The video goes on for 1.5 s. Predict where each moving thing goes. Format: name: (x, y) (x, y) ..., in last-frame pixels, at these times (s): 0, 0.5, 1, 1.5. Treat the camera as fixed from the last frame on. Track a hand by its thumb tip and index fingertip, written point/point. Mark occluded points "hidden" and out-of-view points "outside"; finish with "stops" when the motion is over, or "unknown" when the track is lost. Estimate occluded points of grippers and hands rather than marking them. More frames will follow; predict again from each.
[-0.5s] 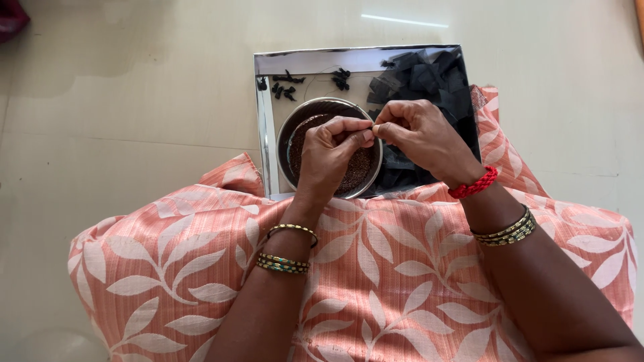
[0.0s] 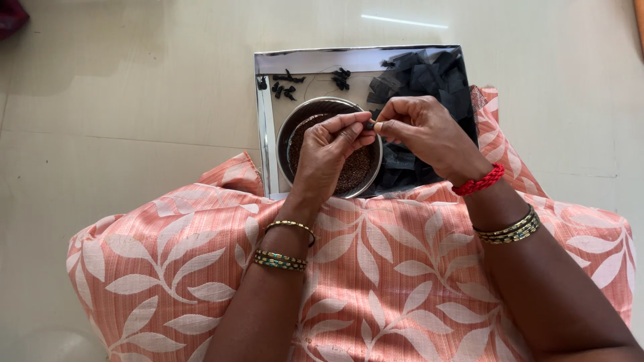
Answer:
left hand: (359, 123)/(370, 115) (364, 130)/(371, 123) (370, 133)/(374, 125) (369, 130)/(374, 120)

